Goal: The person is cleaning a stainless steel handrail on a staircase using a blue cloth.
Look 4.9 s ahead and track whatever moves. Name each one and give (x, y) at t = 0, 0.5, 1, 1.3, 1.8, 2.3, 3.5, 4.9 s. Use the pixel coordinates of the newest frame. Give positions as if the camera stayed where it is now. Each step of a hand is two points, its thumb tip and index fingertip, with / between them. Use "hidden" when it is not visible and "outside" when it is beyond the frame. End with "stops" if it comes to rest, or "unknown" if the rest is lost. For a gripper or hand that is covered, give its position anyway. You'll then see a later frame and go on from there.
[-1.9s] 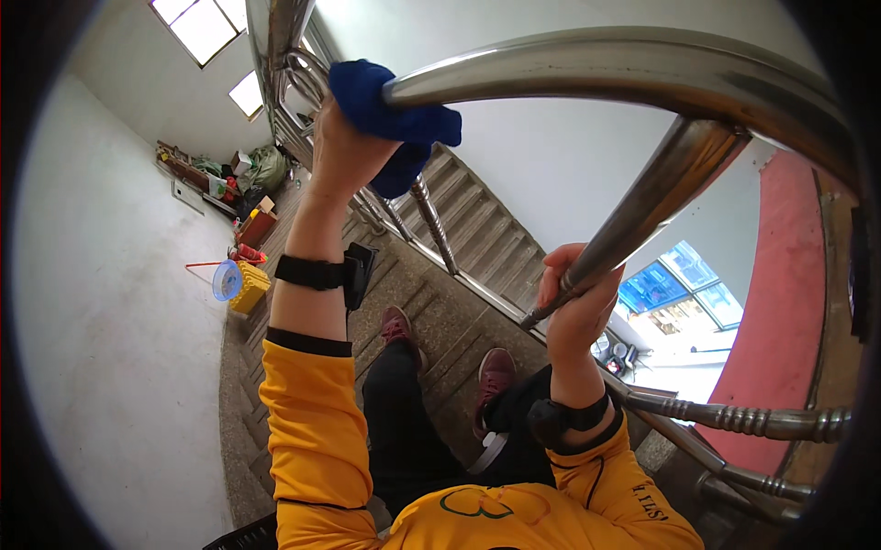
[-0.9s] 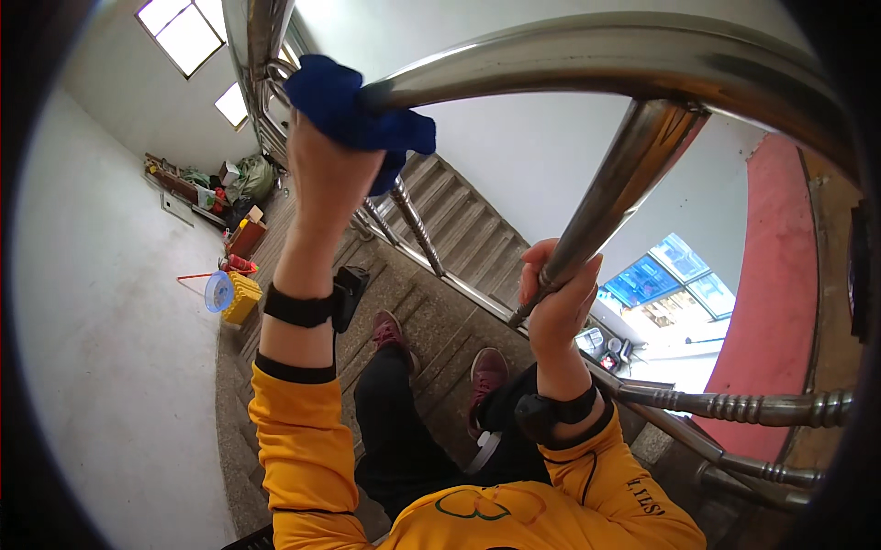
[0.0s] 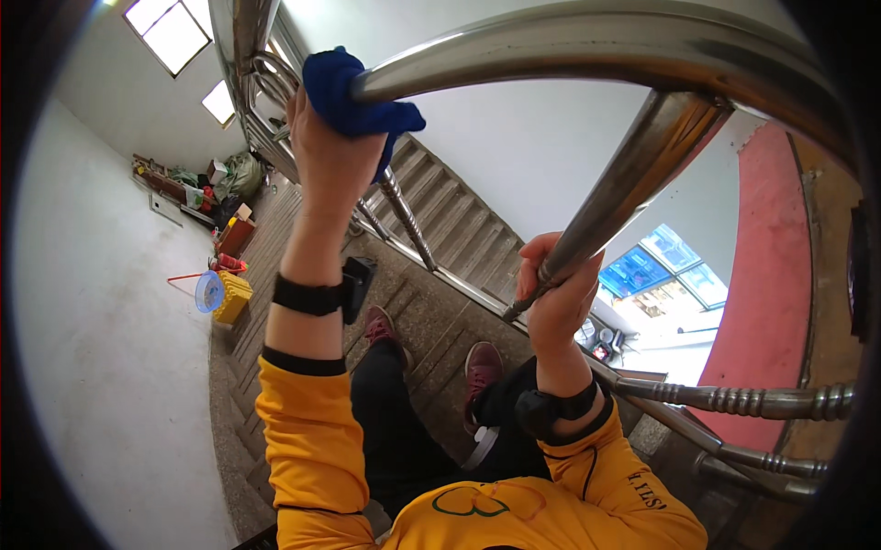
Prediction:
blue cleaning cloth: (355, 107) (347, 140) (391, 156) (383, 202) (496, 271) (561, 279) (578, 271) (568, 263)
left hand: (400, 115)/(369, 75) (376, 135)/(346, 112) (398, 151)/(387, 141) (396, 203)/(381, 187) (514, 273)/(491, 204) (587, 277)/(582, 224) (579, 285)/(573, 227) (546, 280)/(510, 199)

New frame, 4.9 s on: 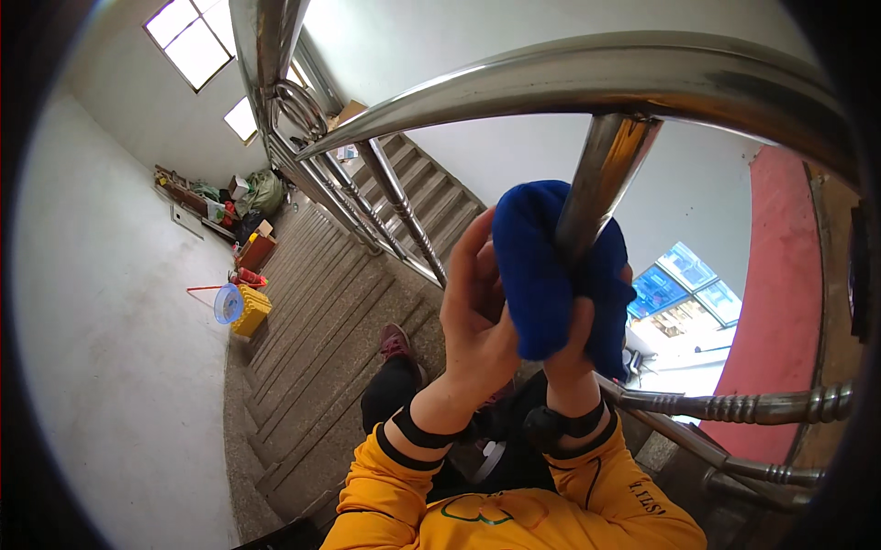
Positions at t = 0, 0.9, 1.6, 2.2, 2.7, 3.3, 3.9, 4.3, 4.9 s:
blue cleaning cloth: (557, 275) (593, 238) (577, 260) (569, 266) (561, 269) (547, 256) (548, 266) (579, 251) (571, 250)
left hand: (534, 289)/(502, 217) (579, 263)/(545, 143) (602, 287)/(555, 186) (562, 291)/(543, 212) (578, 310)/(540, 215) (553, 293)/(529, 209) (547, 291)/(534, 229) (584, 277)/(568, 198) (587, 278)/(556, 179)
right hand: (575, 299)/(594, 245) (604, 281)/(644, 222) (576, 293)/(597, 231) (573, 288)/(582, 232) (559, 316)/(603, 265) (554, 297)/(605, 227) (542, 290)/(596, 244) (570, 273)/(593, 228) (547, 276)/(585, 219)

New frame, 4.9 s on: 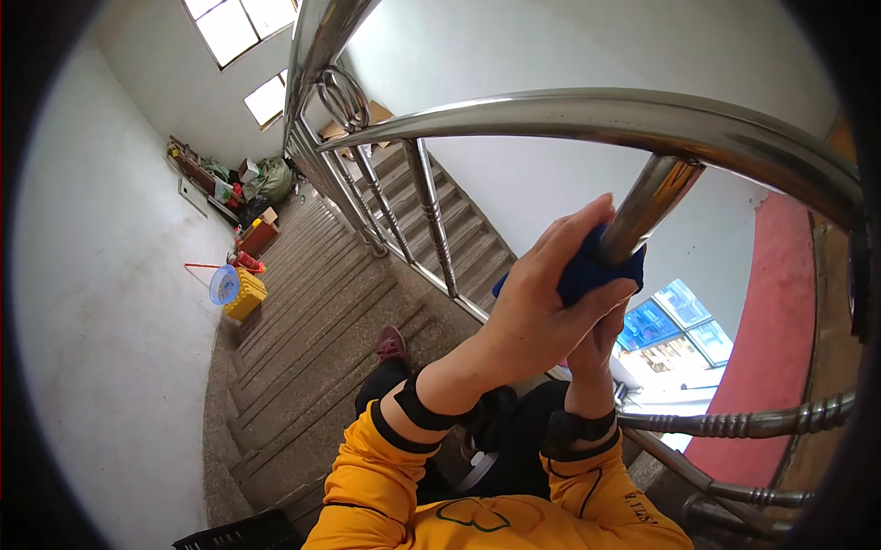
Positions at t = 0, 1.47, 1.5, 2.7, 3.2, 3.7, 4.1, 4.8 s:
blue cleaning cloth: (599, 269) (561, 290) (561, 290) (571, 276) (604, 239) (568, 282) (581, 269) (594, 256)
left hand: (616, 294)/(600, 202) (563, 303)/(552, 251) (563, 304)/(552, 251) (572, 290)/(560, 261) (598, 255)/(585, 215) (564, 292)/(558, 261) (571, 286)/(564, 247) (584, 279)/(575, 232)
right hand: (571, 291)/(610, 243) (556, 308)/(579, 257) (556, 307)/(579, 258) (565, 296)/(595, 256) (593, 269)/(617, 229) (566, 301)/(583, 267) (578, 290)/(597, 252) (590, 284)/(611, 244)

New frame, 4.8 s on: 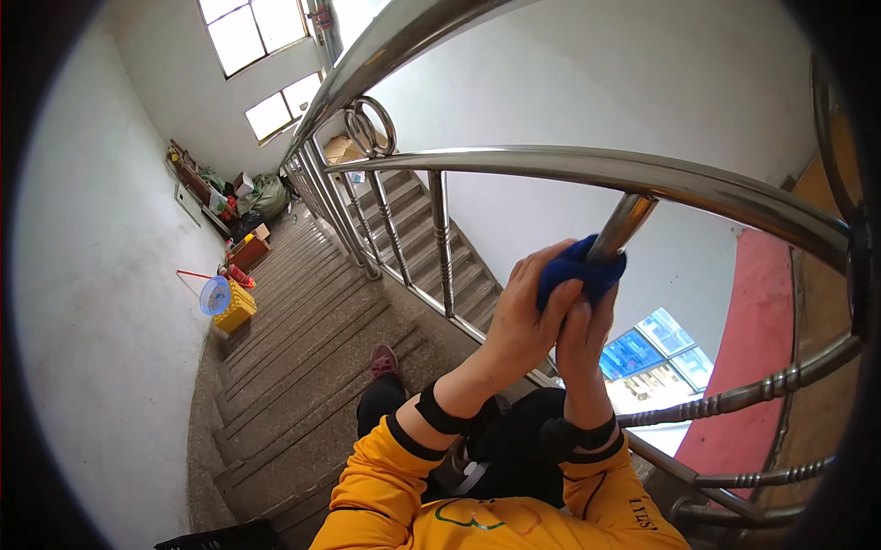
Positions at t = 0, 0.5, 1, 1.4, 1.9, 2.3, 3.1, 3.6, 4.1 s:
blue cleaning cloth: (581, 271) (562, 294) (555, 303) (577, 275) (554, 303) (560, 305) (607, 230) (584, 255) (597, 229)
left hand: (573, 288)/(566, 252) (558, 300)/(553, 272) (545, 316)/(541, 281) (560, 292)/(560, 251) (540, 313)/(541, 278) (546, 322)/(541, 275) (591, 231)/(571, 181) (611, 284)/(585, 242) (632, 261)/(606, 219)
right hand: (577, 293)/(594, 262) (561, 308)/(575, 283) (555, 321)/(574, 291) (571, 302)/(586, 270) (555, 320)/(572, 289) (565, 325)/(570, 305) (622, 248)/(636, 210) (588, 275)/(609, 245) (596, 264)/(618, 231)

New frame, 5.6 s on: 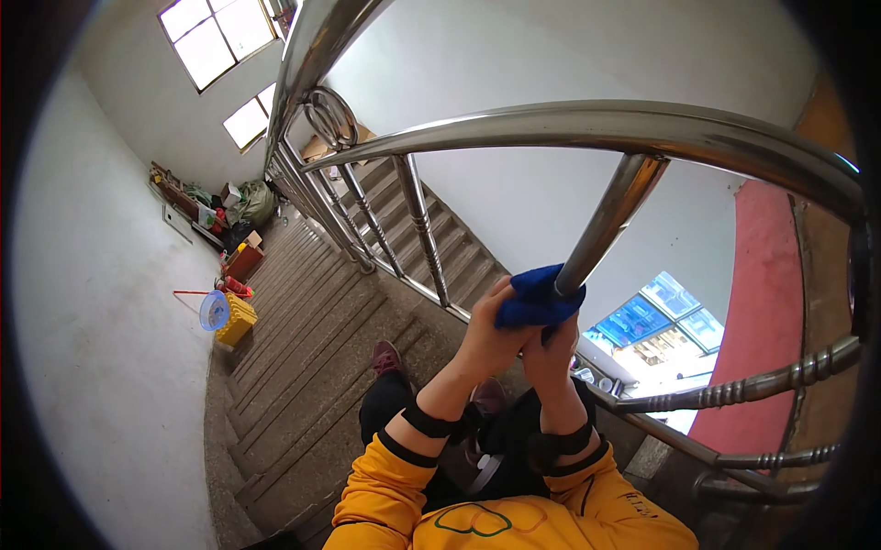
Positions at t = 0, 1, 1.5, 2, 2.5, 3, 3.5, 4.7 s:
blue cleaning cloth: (538, 300) (526, 316) (526, 313) (536, 312) (524, 320) (520, 322) (527, 317) (528, 318)
left hand: (542, 323)/(536, 289) (535, 333)/(527, 308) (533, 331)/(526, 302) (538, 330)/(527, 300) (535, 334)/(526, 309) (533, 339)/(523, 313) (535, 336)/(527, 306) (532, 333)/(525, 305)
right hand: (534, 317)/(558, 285) (516, 330)/(525, 308) (516, 324)/(524, 303) (516, 324)/(524, 306) (518, 334)/(523, 316) (514, 334)/(518, 316) (513, 329)/(518, 315) (514, 326)/(520, 309)

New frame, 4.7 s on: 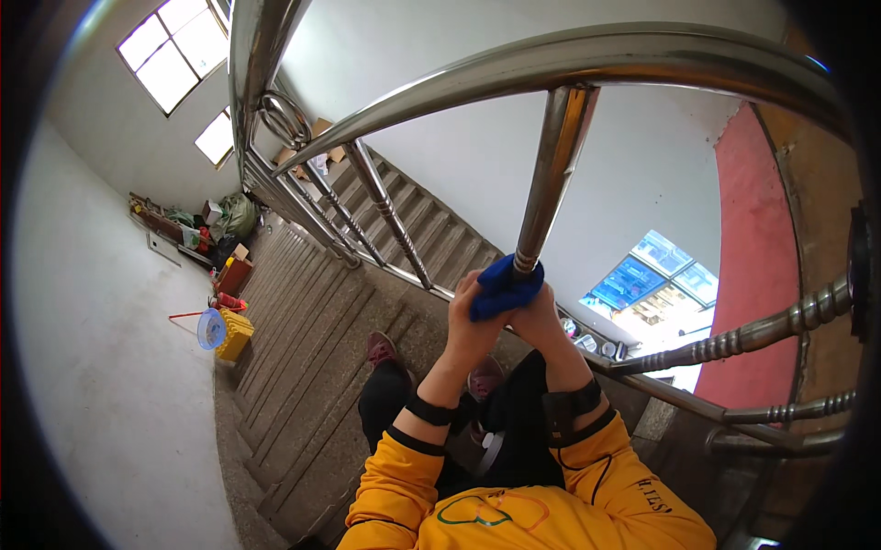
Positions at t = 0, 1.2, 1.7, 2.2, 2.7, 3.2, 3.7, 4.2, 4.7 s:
blue cleaning cloth: (505, 289) (501, 288) (506, 283) (520, 271) (507, 275) (511, 251) (516, 243) (517, 234) (517, 243)
left hand: (512, 303)/(500, 275) (511, 304)/(495, 278) (512, 303)/(499, 271) (532, 293)/(506, 251) (511, 289)/(494, 262) (517, 268)/(495, 251) (522, 257)/(502, 237) (526, 255)/(497, 240) (521, 267)/(495, 246)
right hand: (493, 299)/(496, 280) (489, 301)/(498, 278) (490, 297)/(498, 276) (501, 292)/(511, 269) (503, 297)/(514, 266) (510, 279)/(525, 251) (515, 272)/(524, 243) (514, 261)/(531, 227) (514, 267)/(528, 235)

